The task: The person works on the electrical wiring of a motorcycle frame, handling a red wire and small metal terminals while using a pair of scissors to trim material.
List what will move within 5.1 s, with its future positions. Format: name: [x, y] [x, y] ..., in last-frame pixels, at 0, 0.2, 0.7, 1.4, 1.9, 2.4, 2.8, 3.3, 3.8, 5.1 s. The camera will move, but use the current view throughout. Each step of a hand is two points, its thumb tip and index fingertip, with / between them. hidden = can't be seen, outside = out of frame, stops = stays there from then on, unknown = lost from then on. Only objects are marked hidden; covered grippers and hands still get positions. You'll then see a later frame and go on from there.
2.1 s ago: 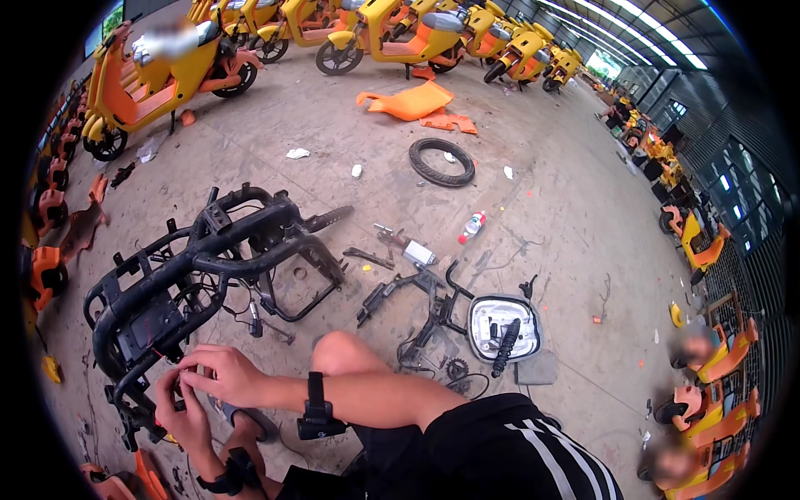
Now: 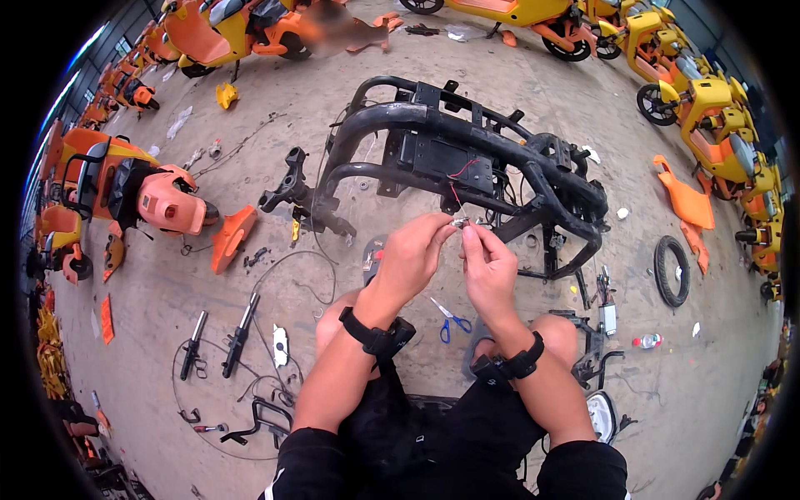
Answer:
small metal terminal: [459, 222] [459, 220] [453, 217] [452, 223] [450, 224] [449, 225] [449, 224] [449, 225] [444, 223] [434, 222]
right hand: [463, 233]/[457, 223] [467, 228]/[461, 220] [468, 209]/[471, 201] [465, 216]/[462, 206] [462, 178]/[465, 167] [458, 176]/[459, 164] [483, 181]/[478, 169] [463, 206]/[463, 195] [459, 205]/[457, 191] [476, 199]/[478, 180]

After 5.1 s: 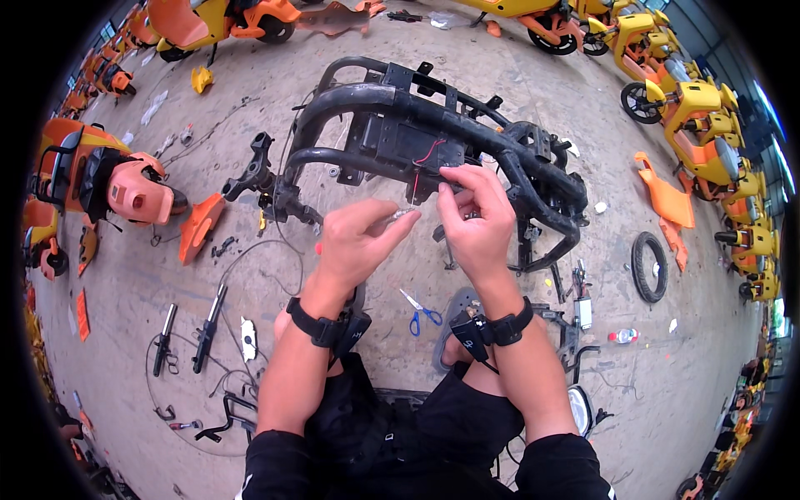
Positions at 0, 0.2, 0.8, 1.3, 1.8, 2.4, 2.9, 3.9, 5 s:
small metal terminal: [398, 213] [396, 213] [378, 202] [365, 195] [369, 196] stops
right hand: [444, 188]/[446, 168] [435, 192]/[447, 156] [414, 195]/[417, 189] [400, 190]/[405, 195] [401, 188]/[409, 176] [400, 182]/[407, 175] [398, 186]/[403, 178] stops

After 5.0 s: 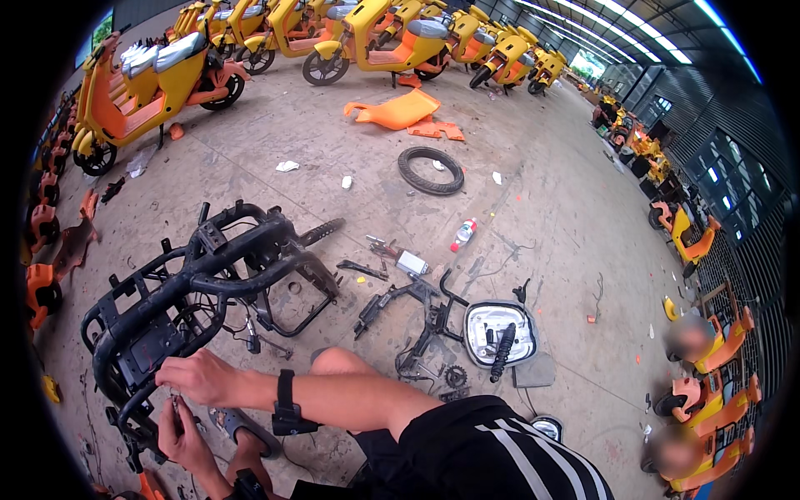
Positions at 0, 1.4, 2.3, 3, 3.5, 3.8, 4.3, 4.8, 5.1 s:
small metal terminal: [174, 399] [172, 401] [172, 402] [173, 402] hidden hidden hidden [193, 394] [194, 391]
left hand: [178, 401]/[172, 397] [173, 402]/[166, 396] [175, 404]/[169, 397] [175, 402]/[168, 397] [169, 403]/[162, 398] [168, 402]/[163, 398] [176, 399]/[171, 397] [199, 396]/[190, 394] [199, 392]/[191, 391]
right hand: [171, 384]/[165, 379] [166, 383]/[163, 381] [169, 386]/[164, 378] [168, 385]/[168, 378] [164, 382]/[168, 381] [161, 382]/[169, 381] [167, 387]/[173, 383] [176, 371]/[174, 367] [180, 370]/[177, 363]

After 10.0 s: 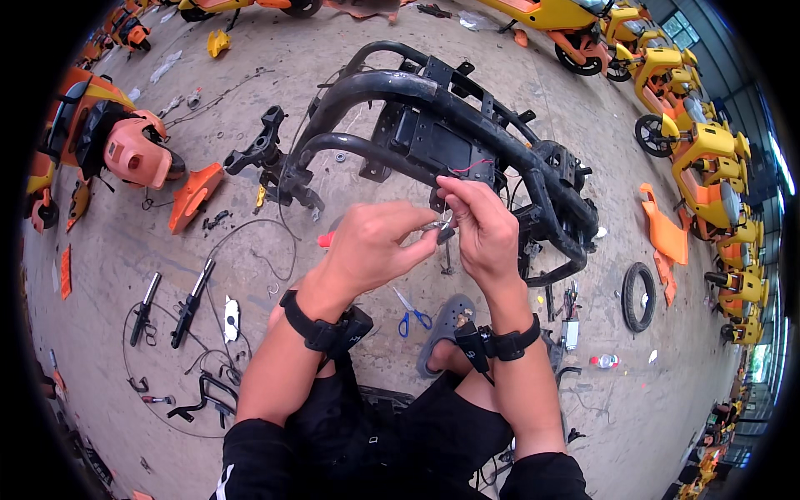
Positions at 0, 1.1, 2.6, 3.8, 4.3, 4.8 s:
small metal terminal: [436, 225] [435, 225] hidden [375, 194] [409, 204] [439, 221]
thin red wire: [454, 171] [453, 170] hidden [411, 157] [437, 164] [456, 175]
left hand: [430, 231]/[431, 220] [430, 231]/[432, 219] [380, 206]/[381, 194] [388, 193]/[381, 186] [430, 201]/[412, 196] [439, 220]/[426, 209]
right hand: [450, 196]/[443, 177] [448, 197]/[443, 174] [403, 203]/[416, 164] [441, 239]/[440, 233] [412, 273]/[406, 274] [400, 335]/[415, 330]

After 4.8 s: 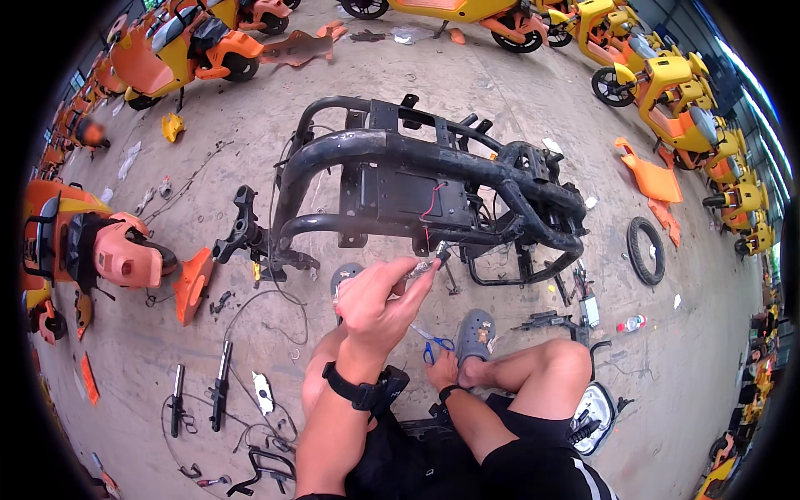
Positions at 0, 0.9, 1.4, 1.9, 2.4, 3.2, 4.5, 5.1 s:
blue-handled scissors: [432, 343] hidden hidden [411, 350] [495, 349] [497, 265] [454, 258] [470, 244]
small metal terminal: [421, 267] [435, 268] [446, 270] [436, 267] [435, 265] [426, 269] [428, 266] [434, 262]
left hand: [422, 265]/[406, 261] [438, 268]/[431, 247] [441, 271]/[436, 251] [439, 273]/[441, 254] [438, 273]/[436, 257] [426, 279]/[425, 264] [423, 275]/[424, 263] [427, 271]/[427, 259]
right hand: [425, 363]/[438, 354] [424, 359]/[443, 345] [430, 359]/[446, 352] [412, 349]/[410, 351] [503, 366]/[494, 367] [517, 289]/[502, 282] [478, 271]/[453, 270] [489, 252]/[469, 249]

